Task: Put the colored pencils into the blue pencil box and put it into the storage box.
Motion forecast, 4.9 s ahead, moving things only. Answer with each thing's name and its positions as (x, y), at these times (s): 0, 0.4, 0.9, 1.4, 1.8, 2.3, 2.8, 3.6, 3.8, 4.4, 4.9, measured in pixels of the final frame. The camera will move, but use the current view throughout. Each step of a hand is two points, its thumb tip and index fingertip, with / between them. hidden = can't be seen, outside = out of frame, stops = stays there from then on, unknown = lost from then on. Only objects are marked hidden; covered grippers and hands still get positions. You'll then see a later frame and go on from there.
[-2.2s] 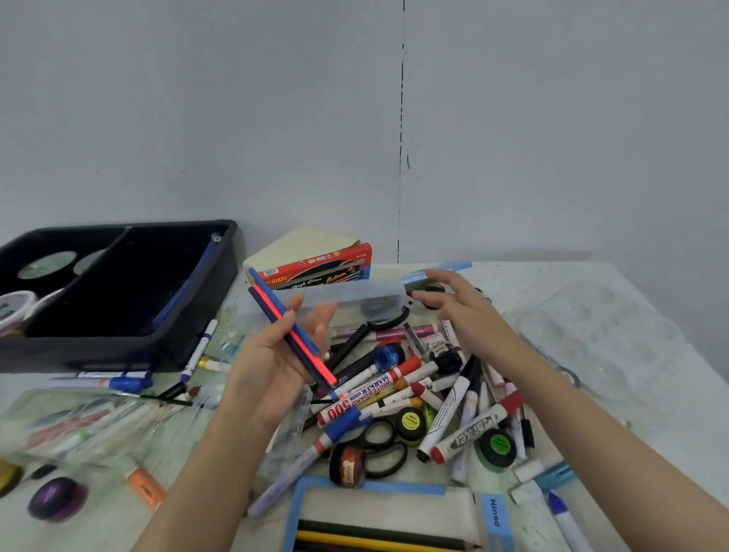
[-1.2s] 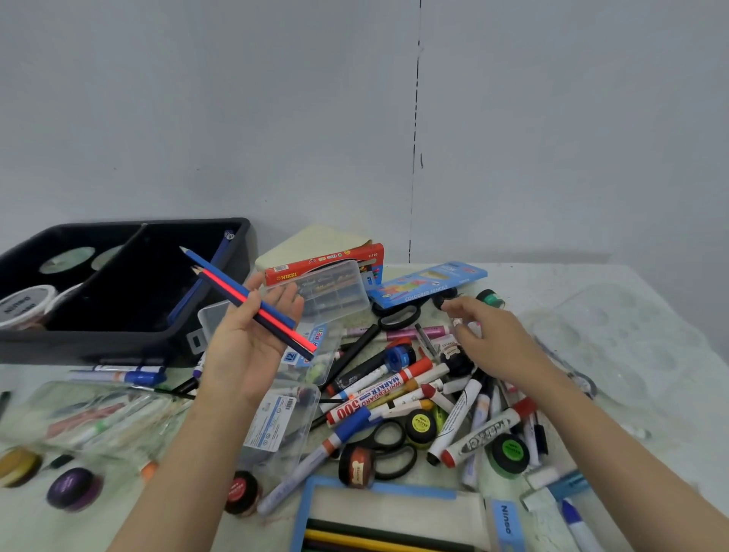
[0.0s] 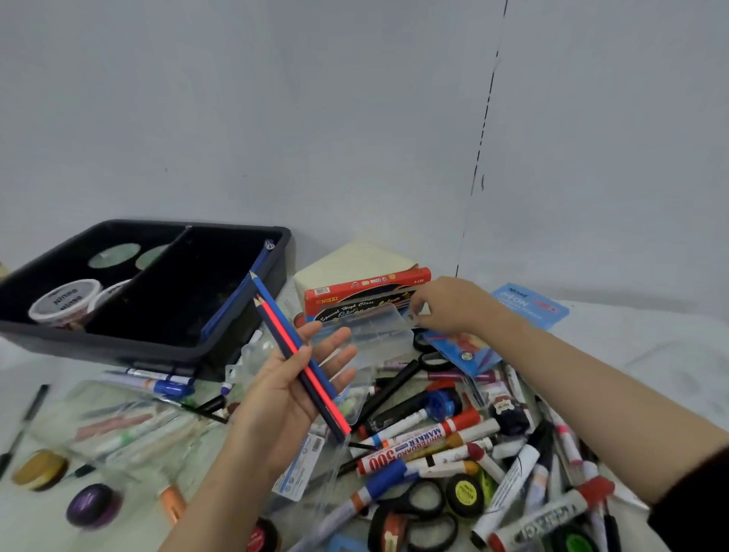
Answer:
bunch of colored pencils: (301, 357) (299, 358) (306, 361) (310, 357) (315, 358) (401, 379) (444, 416) (441, 531) outside outside outside
black colored pencil: hidden hidden hidden hidden (432, 317) (497, 313) (456, 414) (455, 547) outside outside outside
blue neon pencil box sleeve: (499, 328) (490, 321) (496, 317) (491, 316) (482, 321) stops
left hand: (310, 344)/(329, 324) (308, 341)/(327, 321) (315, 347)/(332, 326) (319, 341)/(335, 322) (325, 343)/(342, 323) (420, 366)/(439, 349) (473, 414)/(494, 392) outside outside outside outside/(375, 542)
right hand: (418, 313)/(412, 312) (429, 317)/(425, 328) (432, 319)/(427, 321) (434, 320)/(433, 317) (458, 305)/(457, 307) (535, 340)/(524, 333) (547, 465)/(513, 418) (507, 443)/(510, 369) (500, 468)/(493, 408) outside/(459, 538) outside

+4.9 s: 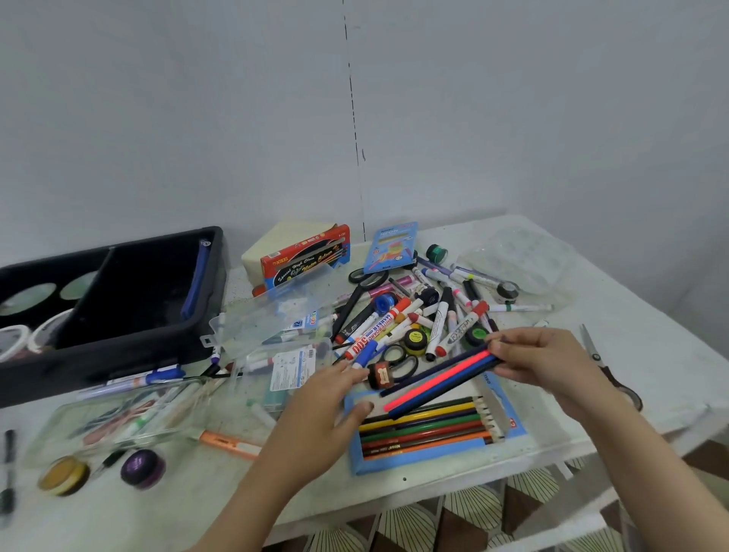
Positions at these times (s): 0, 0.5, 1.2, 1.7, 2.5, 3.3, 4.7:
bunch of colored pencils: (442, 379) (450, 379) (420, 388) (413, 404) (409, 407) (409, 407) (398, 408)
black colored pencil: (448, 388) (453, 388) (422, 412) (416, 416) (411, 421) (411, 421) hidden
blue pencil tray with pencils: (431, 423) (431, 423) (431, 423) (431, 423) (431, 423) (431, 423) (419, 432)
blue neon pencil box sleeve: (391, 247) (391, 247) (391, 247) (391, 247) (391, 247) (391, 247) (334, 336)
left hand: (375, 399)/(375, 359) (384, 470)/(371, 382) (383, 472)/(370, 387) (382, 477)/(372, 386) (375, 460)/(362, 434) (387, 284)/(384, 261) (289, 382)/(328, 315)
right hand: (490, 348)/(485, 342) (503, 353)/(502, 353) (461, 403)/(455, 337) (453, 421)/(457, 367) (470, 444)/(460, 384) (482, 380)/(464, 361) (431, 463)/(414, 382)

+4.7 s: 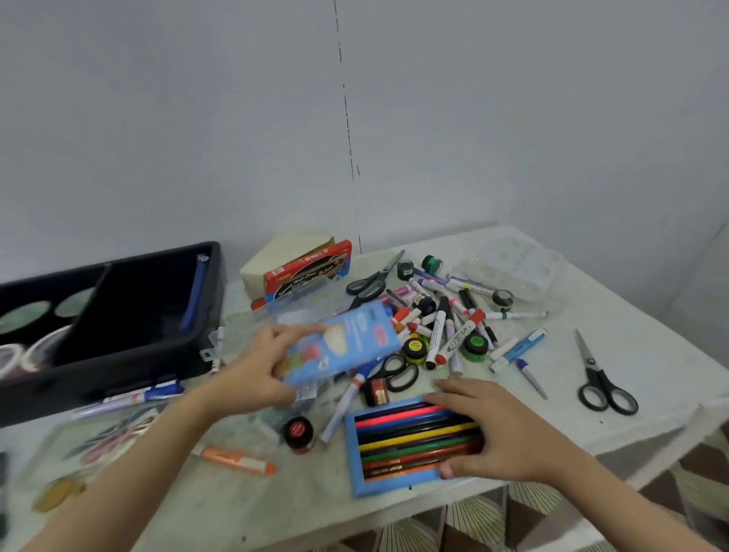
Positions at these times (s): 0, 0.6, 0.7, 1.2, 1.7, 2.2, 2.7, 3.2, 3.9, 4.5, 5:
bunch of colored pencils: (401, 417) (407, 419) (403, 420) (400, 416) (384, 415) (391, 407) (384, 412) (377, 407) (359, 412) hidden hidden
blue pencil tray with pencils: (421, 442) (425, 448) (426, 450) (421, 444) (404, 443) (404, 433) (390, 443) (376, 442) (354, 449) (368, 451) (380, 455)
blue neon pencil box sleeve: (336, 346) (298, 420) (295, 423) (253, 443) (272, 451) (281, 451) (300, 460) (276, 460) (272, 460) (284, 466) (292, 469)
left hand: (293, 392)/(330, 325) (307, 468)/(300, 396) (301, 480)/(296, 384) (249, 503)/(259, 391) (251, 511)/(280, 402) (276, 520)/(286, 395) (298, 530)/(300, 412) (267, 532)/(278, 414) (263, 530)/(270, 409) (277, 539)/(282, 419) (287, 546)/(292, 417)
right hand: (437, 470)/(416, 390) (437, 501)/(412, 401) (438, 509)/(413, 405) (433, 498)/(410, 410) (417, 495)/(392, 402) (411, 484)/(391, 394) (385, 484)/(367, 389) (425, 440)/(410, 398) (392, 509)/(362, 400) (378, 516)/(350, 397) (365, 526)/(349, 392)

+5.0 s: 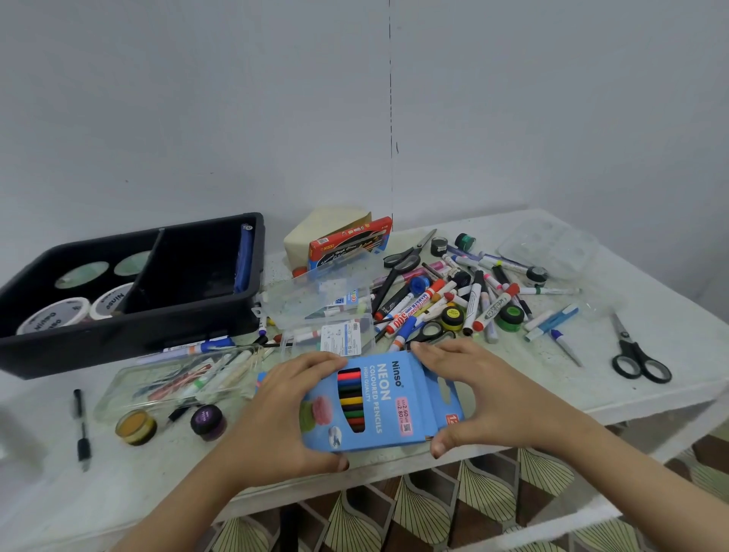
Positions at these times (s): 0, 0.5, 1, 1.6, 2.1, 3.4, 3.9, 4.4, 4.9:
blue pencil tray with pencils: (433, 396) (441, 420) hidden hidden hidden hidden hidden hidden hidden
blue neon pencil box sleeve: (353, 404) (359, 416) (380, 407) (408, 419) (319, 368) (201, 286) (200, 292) (196, 292) (201, 286)
left hand: (353, 465)/(353, 360) (360, 481)/(362, 370) (390, 479)/(371, 392) (422, 431)/(388, 408) (289, 385)/(288, 357) (146, 309)/(130, 275) (141, 307)/(130, 275) (140, 309)/(131, 277) (154, 307)/(141, 274)
right hand: (422, 452)/(406, 339) (410, 483)/(387, 347) (440, 446)/(415, 351) (452, 387)/(436, 375) (347, 389)/(336, 358) (189, 279)/(197, 266) (195, 289)/(207, 289) (182, 279)/(198, 272) (318, 296)/(300, 281)

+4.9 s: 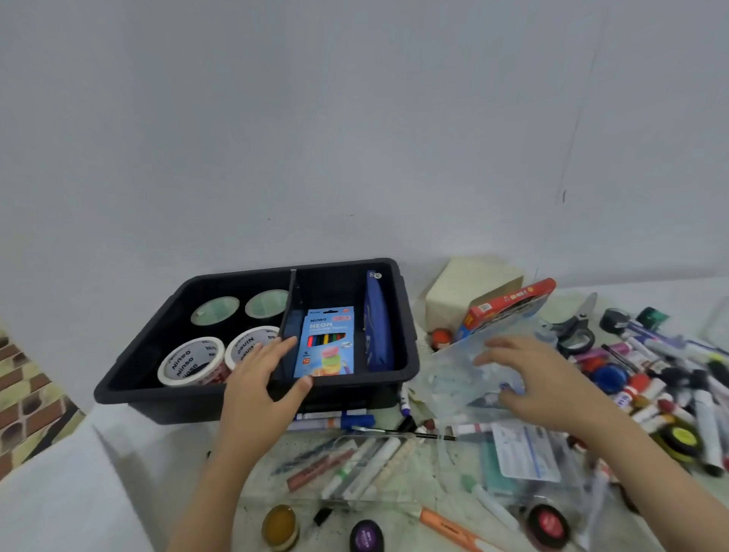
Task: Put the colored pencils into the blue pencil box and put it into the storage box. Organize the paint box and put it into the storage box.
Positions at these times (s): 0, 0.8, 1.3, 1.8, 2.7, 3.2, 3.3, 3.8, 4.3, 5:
clear plastic paint box: (487, 370) (635, 442) outside outside stops
brown paint jar: hidden (649, 500) (649, 500) (649, 500) (682, 479) outside outside outside outside outside
white paint jar: outside outside outside outside outside outside outside outside outside (706, 548)
left hand: (307, 376)/(294, 334) (645, 525)/(593, 398) outside outside/(706, 488) (700, 505)/(697, 459) outside/(693, 528) outside/(692, 523) outside/(680, 525) outside/(678, 517) (633, 380)/(612, 353)
right hand: (496, 387)/(468, 362) (674, 482)/(661, 476) outside outside outside outside outside outside/(693, 546) outside (679, 358)/(694, 371)

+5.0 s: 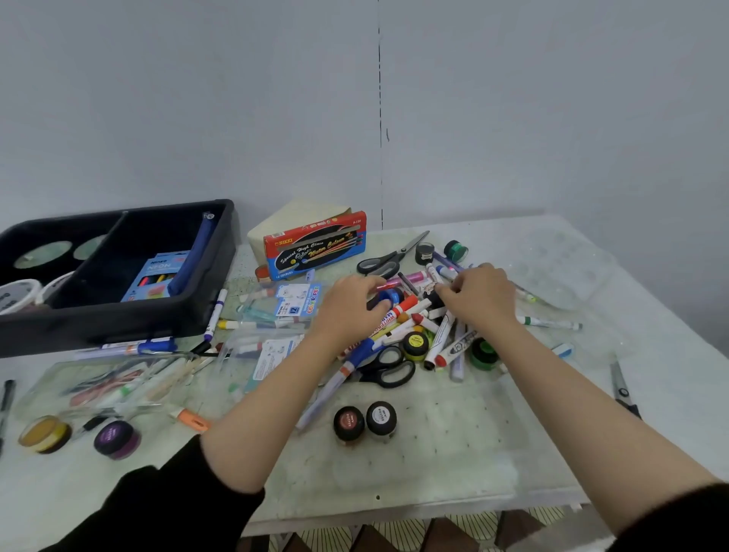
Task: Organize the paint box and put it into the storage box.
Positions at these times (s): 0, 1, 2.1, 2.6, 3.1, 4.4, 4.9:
blue paint jar: (387, 299) (359, 314) (349, 463) (348, 462) (348, 462) (344, 465) hidden
dark violet paint jar: (439, 297) (433, 286) (384, 455) stops
magenta-purple paint jar: (116, 439) (116, 439) (116, 439) (116, 439) (116, 439) (242, 399) (394, 413)
red paint jar: (272, 419) (272, 419) (272, 419) (272, 419) (272, 419) (417, 399) (445, 405)
left hand: (388, 298)/(385, 278) (352, 315)/(363, 302) (355, 468)/(362, 433) (363, 467)/(371, 435) (360, 468)/(357, 413) (254, 410)/(248, 375) (403, 431)/(407, 389)
right hand: (438, 279)/(457, 291) (424, 285)/(434, 276) (386, 463)/(375, 435) (390, 465)/(387, 425) (381, 448)/(380, 405) (413, 417)/(410, 378) (442, 422)/(442, 387)

